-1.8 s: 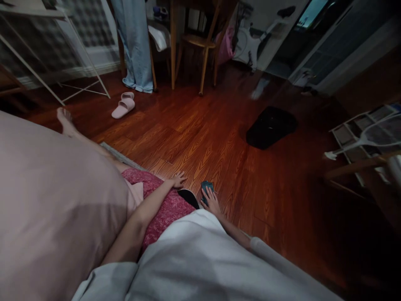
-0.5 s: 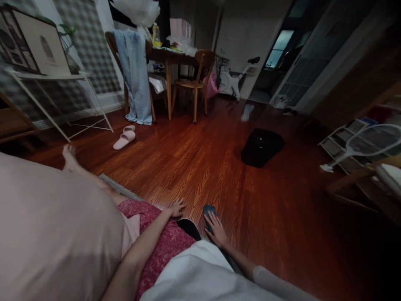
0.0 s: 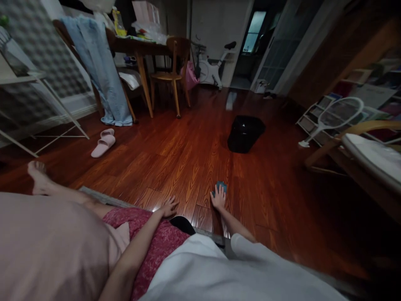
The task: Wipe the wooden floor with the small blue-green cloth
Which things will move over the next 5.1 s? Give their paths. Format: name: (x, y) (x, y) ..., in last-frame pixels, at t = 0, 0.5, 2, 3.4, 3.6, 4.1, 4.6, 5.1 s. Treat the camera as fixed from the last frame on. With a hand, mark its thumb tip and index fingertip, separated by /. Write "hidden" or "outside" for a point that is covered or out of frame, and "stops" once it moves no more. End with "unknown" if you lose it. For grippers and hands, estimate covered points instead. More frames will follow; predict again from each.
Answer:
small blue-green cloth: (221, 188) (232, 208) (237, 211) (248, 206) (219, 195) (225, 204) (192, 198) (231, 198)
right hand: (211, 193)/(215, 185) (224, 216)/(226, 206) (232, 223)/(231, 212) (236, 204)/(243, 199) (211, 200)/(214, 193) (219, 214)/(218, 205) (190, 211)/(187, 201) (221, 204)/(223, 196)

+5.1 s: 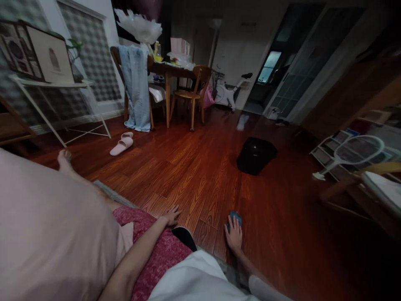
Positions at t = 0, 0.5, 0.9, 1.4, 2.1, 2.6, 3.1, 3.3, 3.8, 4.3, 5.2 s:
small blue-green cloth: (235, 219) (194, 219) (228, 214) (201, 222) (202, 210) (236, 219) (196, 218) (215, 223) (221, 206) (187, 205) (165, 193)
left hand: (176, 225)/(182, 211) (176, 225)/(181, 211) (176, 225)/(181, 211) (176, 224)/(181, 211) (176, 224)/(181, 211) (175, 224)/(181, 211) (176, 224)/(181, 212) (176, 224)/(181, 212) (176, 223)/(181, 210) (177, 213)/(180, 200) (172, 202)/(170, 191)
right hand: (225, 224)/(227, 216) (191, 235)/(189, 222) (219, 219)/(221, 210) (200, 238)/(196, 225) (196, 220)/(196, 209) (228, 223)/(231, 216) (193, 232)/(190, 220) (212, 238)/(209, 225) (212, 207)/(217, 201) (192, 208)/(193, 200) (218, 216)/(218, 206)

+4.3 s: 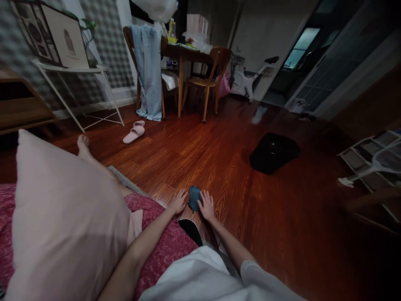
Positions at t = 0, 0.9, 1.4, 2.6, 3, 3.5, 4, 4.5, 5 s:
small blue-green cloth: (195, 198) (174, 184) (165, 184) (193, 195) (163, 181) (184, 189) (172, 181) (159, 181) (187, 192)
left hand: (185, 204)/(189, 192) (180, 193)/(179, 182) (173, 192)/(171, 182) (196, 212)/(198, 199) (170, 188)/(169, 181) (188, 209)/(189, 193) (177, 192)/(178, 183) (163, 189)/(166, 180) (185, 200)/(191, 194)
right hand: (199, 201)/(201, 193) (225, 212)/(226, 202) stops

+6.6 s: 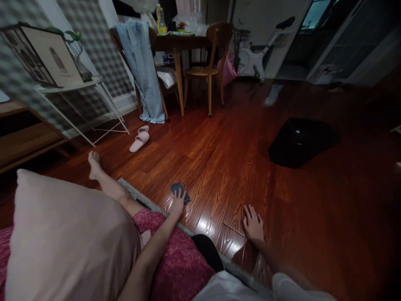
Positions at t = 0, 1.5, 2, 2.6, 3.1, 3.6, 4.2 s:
small blue-green cloth: hidden (193, 195) (201, 201) (199, 197) (190, 186) (180, 167) (233, 184)

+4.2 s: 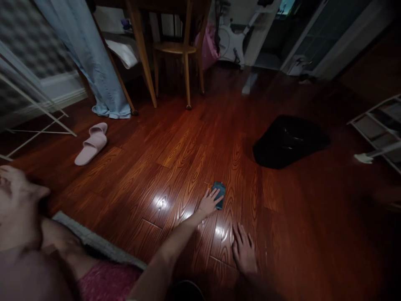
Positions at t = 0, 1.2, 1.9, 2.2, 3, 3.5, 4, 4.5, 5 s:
small blue-green cloth: (218, 195) (201, 219) (161, 207) (194, 217) (187, 215) (139, 208) (193, 218) (137, 205) (186, 212)
left hand: (218, 209)/(223, 197) (199, 238)/(206, 220) (168, 221)/(165, 206) (199, 237)/(199, 220) (190, 236)/(192, 219) (148, 214)/(145, 204) (195, 239)/(198, 223) (144, 214)/(142, 203) (190, 231)/(191, 217)
right hand: (235, 242)/(234, 225) (233, 236)/(231, 220) stops

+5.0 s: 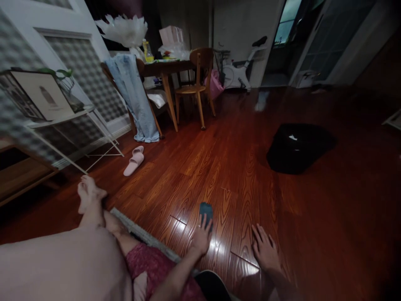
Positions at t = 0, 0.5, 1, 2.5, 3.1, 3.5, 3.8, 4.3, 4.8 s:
small blue-green cloth: (206, 215) (198, 208) (207, 217) (252, 245) (252, 263) (242, 232) (239, 264) (234, 240) (234, 233)
left hand: (210, 232)/(211, 219) (200, 223)/(202, 212) (215, 237)/(213, 221) (205, 252)/(208, 232) stops
right hand: (255, 241)/(251, 225) (255, 241)/(251, 226) (255, 240)/(250, 225) (248, 259)/(244, 240) (255, 286)/(244, 261) (234, 239)/(237, 224) (239, 285)/(231, 257) (230, 254)/(228, 232) (231, 246)/(231, 226)

